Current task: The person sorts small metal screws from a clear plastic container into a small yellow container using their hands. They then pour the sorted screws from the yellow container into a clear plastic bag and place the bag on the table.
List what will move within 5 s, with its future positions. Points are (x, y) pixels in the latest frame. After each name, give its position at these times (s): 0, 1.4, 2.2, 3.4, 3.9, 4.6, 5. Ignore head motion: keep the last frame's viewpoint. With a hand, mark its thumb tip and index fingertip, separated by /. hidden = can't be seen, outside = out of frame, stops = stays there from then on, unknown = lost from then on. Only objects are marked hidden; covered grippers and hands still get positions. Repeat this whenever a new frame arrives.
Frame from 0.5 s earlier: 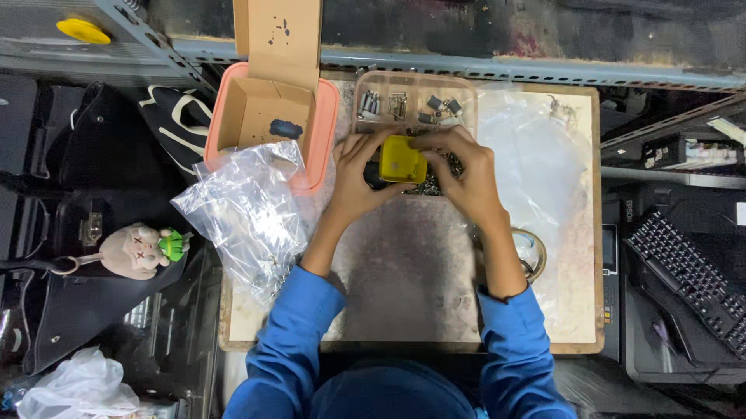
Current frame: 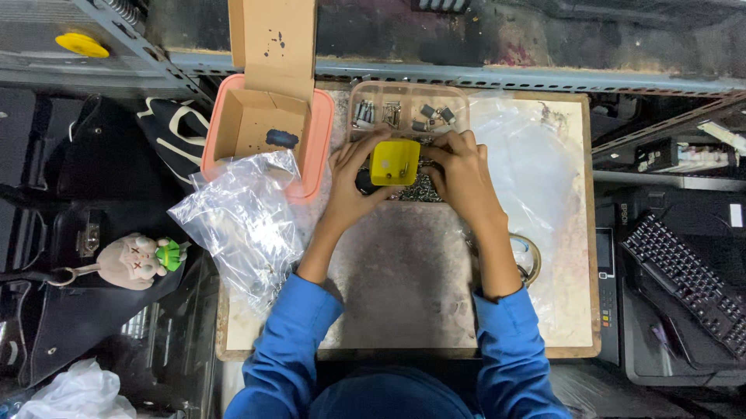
left hand: (406, 183)/(390, 133) (411, 200)/(394, 143) (410, 199)/(394, 145) (405, 178)/(374, 127) (412, 196)/(388, 140) (404, 182)/(377, 129) (405, 184)/(377, 131)
right hand: (428, 171)/(423, 156) (416, 164)/(422, 149) (423, 162)/(428, 150) (434, 156)/(433, 154) (419, 154)/(416, 144) (434, 163)/(429, 150) (433, 165)/(426, 166)

